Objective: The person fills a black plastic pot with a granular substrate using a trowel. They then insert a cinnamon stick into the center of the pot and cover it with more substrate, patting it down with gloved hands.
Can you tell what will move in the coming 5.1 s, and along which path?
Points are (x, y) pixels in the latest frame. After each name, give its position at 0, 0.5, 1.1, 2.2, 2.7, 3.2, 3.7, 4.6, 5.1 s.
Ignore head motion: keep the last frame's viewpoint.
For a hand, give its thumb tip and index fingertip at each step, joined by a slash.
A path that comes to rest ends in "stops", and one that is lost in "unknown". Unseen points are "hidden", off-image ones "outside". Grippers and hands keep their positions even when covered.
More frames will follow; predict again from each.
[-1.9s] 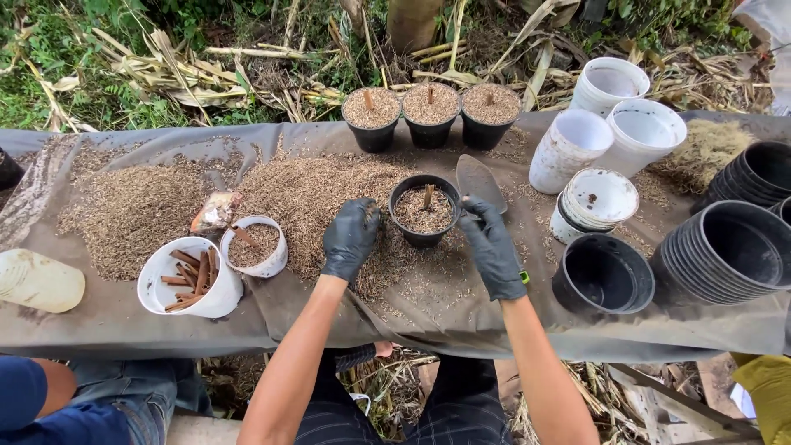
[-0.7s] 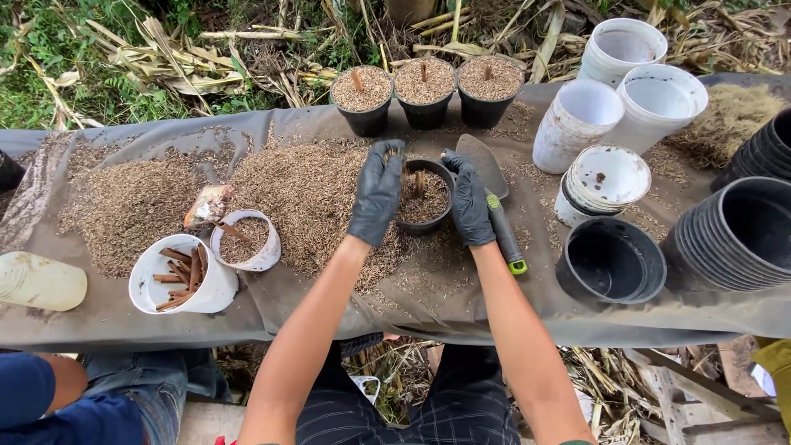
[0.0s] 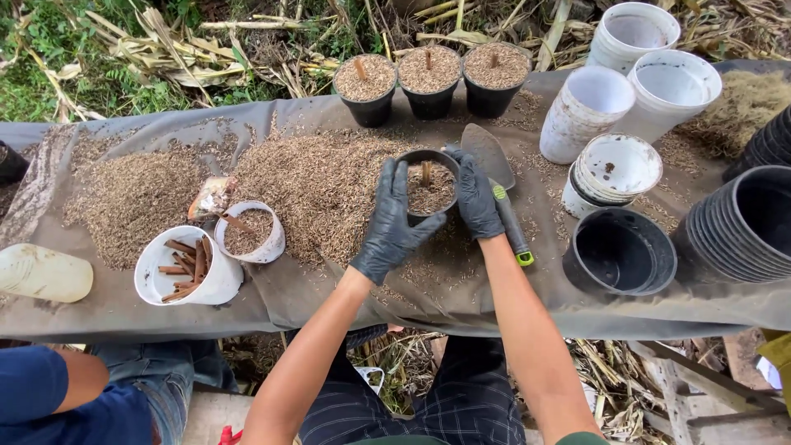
left hand: (443, 215)/(404, 159) (438, 229)/(410, 165) (402, 234)/(387, 189) (380, 126)/(382, 125) (403, 119)/(401, 116) (409, 127)/(410, 124) (416, 129)/(420, 123) (420, 148)/(425, 154) (393, 166)/(397, 148)
right hand: (467, 161)/(442, 151) (451, 165)/(444, 152) (456, 164)/(448, 149) (463, 161)/(449, 180) (468, 152)/(458, 165) (456, 163)/(457, 157) (457, 165)/(459, 163) (457, 170)/(458, 162) (462, 177)/(455, 163)

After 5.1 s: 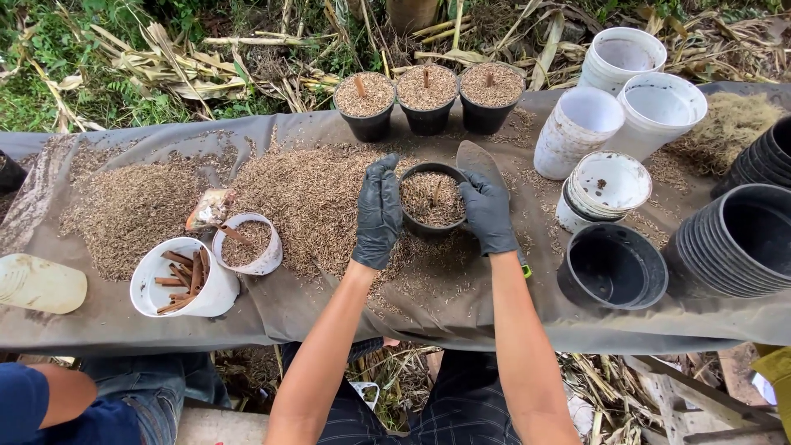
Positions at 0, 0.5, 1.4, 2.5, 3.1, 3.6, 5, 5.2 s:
left hand: (392, 174)/(396, 157) (372, 178)/(377, 166) (401, 226)/(385, 191) (443, 137)/(441, 133) (382, 152)/(388, 147) (370, 182)/(377, 172) (404, 221)/(392, 188) (399, 218)/(390, 197)
right hand: (459, 185)/(452, 172) (460, 182)/(454, 166) (456, 179)/(451, 167) (453, 173)/(447, 172) (459, 170)/(454, 161) (462, 174)/(459, 163) (464, 173)/(466, 165) (468, 172)/(467, 164)

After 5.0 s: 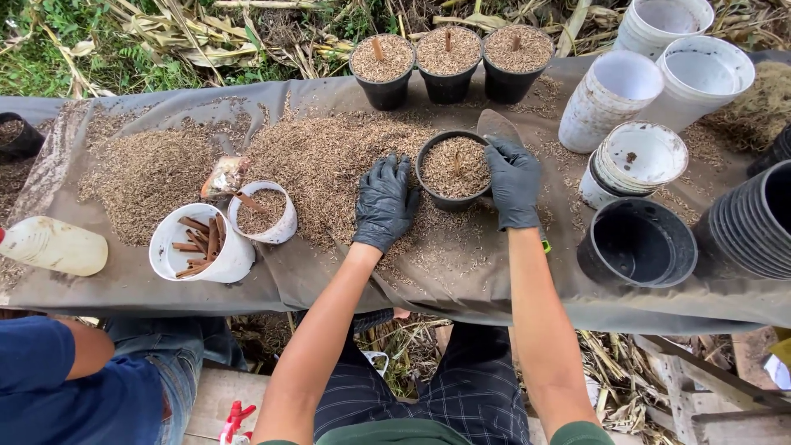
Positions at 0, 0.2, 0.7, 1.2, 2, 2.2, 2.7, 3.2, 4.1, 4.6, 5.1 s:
left hand: (418, 194)/(408, 160) (414, 192)/(405, 169) (384, 130)/(382, 129) (438, 109)/(433, 102) (398, 159)/(403, 131) (401, 163)/(408, 135) (411, 167)/(409, 139) (435, 220)/(421, 178) (399, 157)/(398, 159) (445, 105)/(439, 104) (403, 120)/(406, 110)
right hand: (484, 145)/(486, 136) (487, 144)/(487, 135) (475, 145)/(473, 136) (469, 151)/(467, 143) (493, 144)/(489, 130) (486, 143)/(483, 131) (476, 149)/(470, 153) (496, 134)/(492, 124) (489, 141)/(487, 126) (484, 146)/(481, 133) (479, 150)/(478, 138)

